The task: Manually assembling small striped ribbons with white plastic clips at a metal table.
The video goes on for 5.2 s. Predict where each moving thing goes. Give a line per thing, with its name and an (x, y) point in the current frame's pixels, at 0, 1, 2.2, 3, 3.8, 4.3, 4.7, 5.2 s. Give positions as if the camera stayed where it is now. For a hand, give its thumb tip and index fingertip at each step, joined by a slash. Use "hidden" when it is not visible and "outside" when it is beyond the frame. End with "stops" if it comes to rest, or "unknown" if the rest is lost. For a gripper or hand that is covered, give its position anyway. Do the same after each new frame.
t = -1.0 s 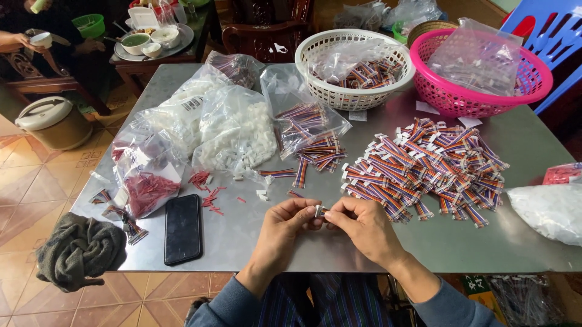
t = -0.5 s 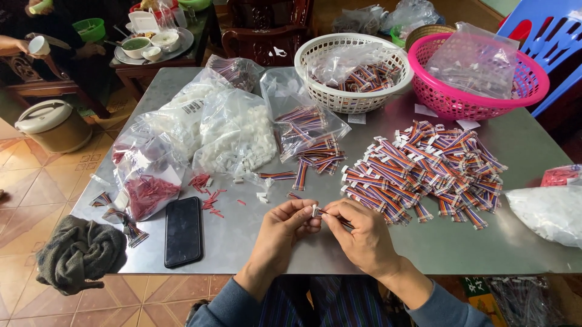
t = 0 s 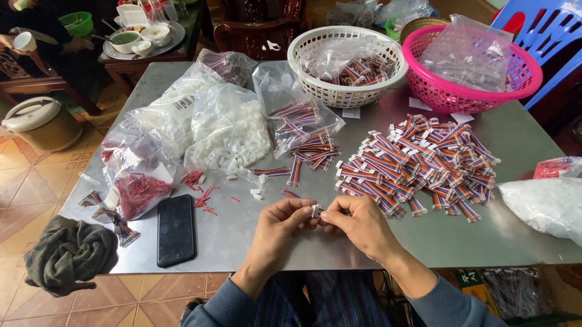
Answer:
striped ribbon cable: (324, 213) (325, 215) (312, 219) (316, 222) hidden hidden hidden hidden
striped ribbon cable: (295, 172) (295, 172) (295, 172) (295, 172) (298, 171) (309, 185) (320, 199) (322, 208)
left hand: (310, 209)/(315, 205) (309, 216)/(312, 208) (310, 205)/(311, 215) (312, 205)/(310, 220) (292, 182)/(289, 185) (266, 181)/(270, 179) (315, 224)/(300, 214) (319, 229)/(306, 213)
right hand: (322, 213)/(325, 226) (317, 218)/(320, 225) (315, 214)/(319, 227) (314, 217)/(316, 229) (314, 219)/(317, 206) (320, 212)/(322, 209) (312, 221)/(309, 222) (314, 218)/(320, 226)

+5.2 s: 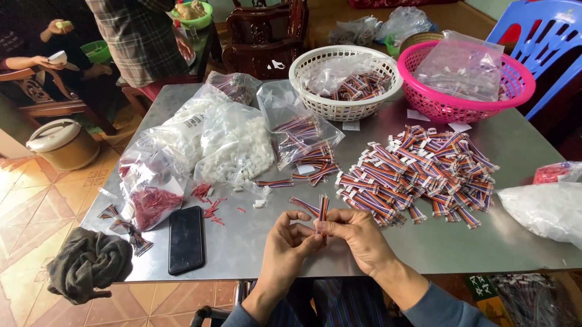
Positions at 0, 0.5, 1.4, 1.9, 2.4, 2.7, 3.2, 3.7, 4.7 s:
striped ribbon cable: (323, 214) (322, 236) (324, 250) (304, 228) (320, 222) (322, 218) (321, 218) (328, 222) (328, 226)
small white plastic clip: (258, 205) (258, 205) (258, 205) (258, 205) (275, 209) (285, 211) (304, 214) (309, 217) (309, 221)
left hand: (320, 235)/(308, 220) (314, 223)/(315, 220) (317, 229)/(316, 232) (302, 220)/(296, 233) (257, 208)/(252, 210) (274, 207)/(276, 204) (301, 213)/(303, 210) (304, 216)/(310, 210) (306, 219)/(310, 214)
right hand: (315, 224)/(321, 232) (314, 226)/(320, 235) (309, 237)/(322, 247) (305, 227)/(304, 236) (317, 219)/(317, 227) (318, 218)/(322, 228) (321, 217)/(316, 222) (318, 222)/(318, 228) (318, 223)/(323, 233)

